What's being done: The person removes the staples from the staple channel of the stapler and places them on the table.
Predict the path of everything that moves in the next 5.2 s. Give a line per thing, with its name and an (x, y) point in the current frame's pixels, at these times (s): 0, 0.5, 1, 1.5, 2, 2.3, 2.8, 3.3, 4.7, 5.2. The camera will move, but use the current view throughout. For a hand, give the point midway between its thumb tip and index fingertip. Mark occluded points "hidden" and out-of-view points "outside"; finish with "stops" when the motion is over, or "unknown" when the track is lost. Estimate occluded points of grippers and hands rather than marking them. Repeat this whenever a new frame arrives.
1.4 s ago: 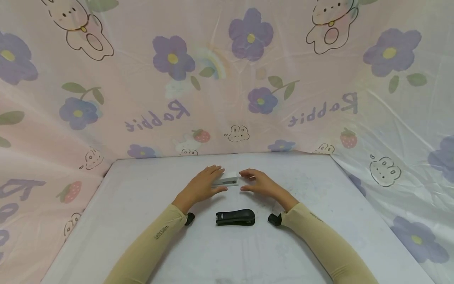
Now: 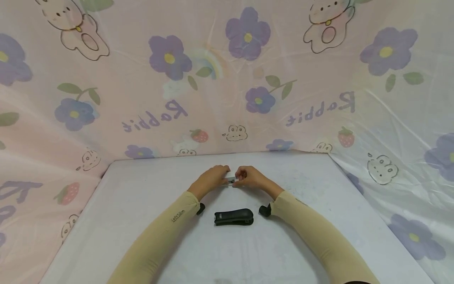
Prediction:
white stapler: (230, 180) (231, 179) (223, 179) (219, 181) (217, 180) (216, 181) (214, 181) (214, 181) (226, 181) (227, 182)
left hand: (230, 179) (230, 176) (222, 172) (211, 170) (206, 171) (200, 172) (195, 174) (201, 175) (225, 181) (226, 182)

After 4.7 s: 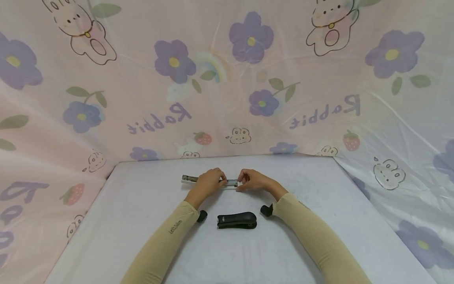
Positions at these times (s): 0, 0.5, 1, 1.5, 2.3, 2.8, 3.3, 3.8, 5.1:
strip of silver staples: hidden hidden hidden hidden (233, 181) (232, 180) (230, 184) (229, 190) (222, 195)
left hand: (228, 184) (229, 184) (229, 184) (231, 182) (234, 181) (231, 180) (228, 184) (228, 191) (220, 197)

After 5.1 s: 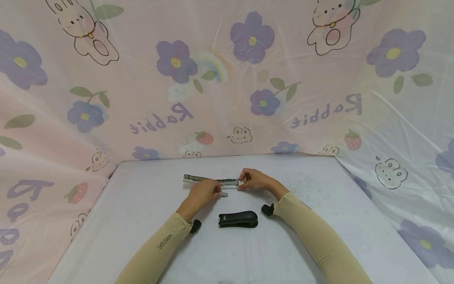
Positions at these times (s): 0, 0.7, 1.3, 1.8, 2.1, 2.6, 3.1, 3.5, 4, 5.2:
white stapler: (223, 181) (222, 182) (213, 182) stops
black stapler: (238, 219) (238, 219) (238, 219) (238, 219) (238, 219) (246, 219) (247, 218) (247, 218) (247, 218) (233, 219)
left hand: (221, 196) (221, 196) (224, 195) (235, 202) (245, 210) (250, 220) (249, 222) (250, 222) (250, 221) (229, 208)
right hand: (241, 186) (242, 186) (253, 194) (259, 216) (259, 221) (255, 224) stops

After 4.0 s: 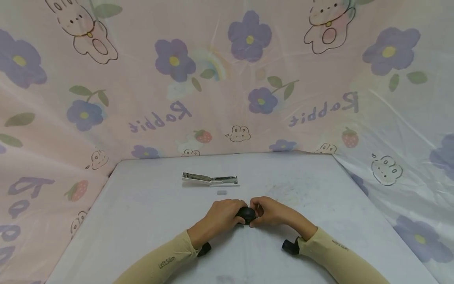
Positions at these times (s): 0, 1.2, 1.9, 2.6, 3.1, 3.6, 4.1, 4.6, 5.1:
black stapler: (245, 215) (231, 215) (229, 215) (228, 216) (228, 215) (230, 216) (235, 216) stops
left hand: (248, 218) (228, 205) (213, 206) (201, 211) (201, 212) (222, 205) (237, 211) (238, 215) (240, 219)

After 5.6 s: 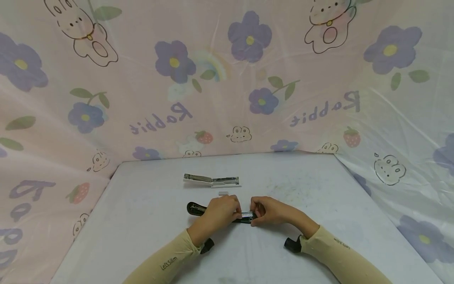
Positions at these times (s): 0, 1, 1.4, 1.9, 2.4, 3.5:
strip of silver staples: hidden (246, 215) (247, 214) (247, 214) (246, 213) (240, 231)
left hand: (243, 218) (244, 218) (246, 215) (247, 215) (244, 213) (238, 233)

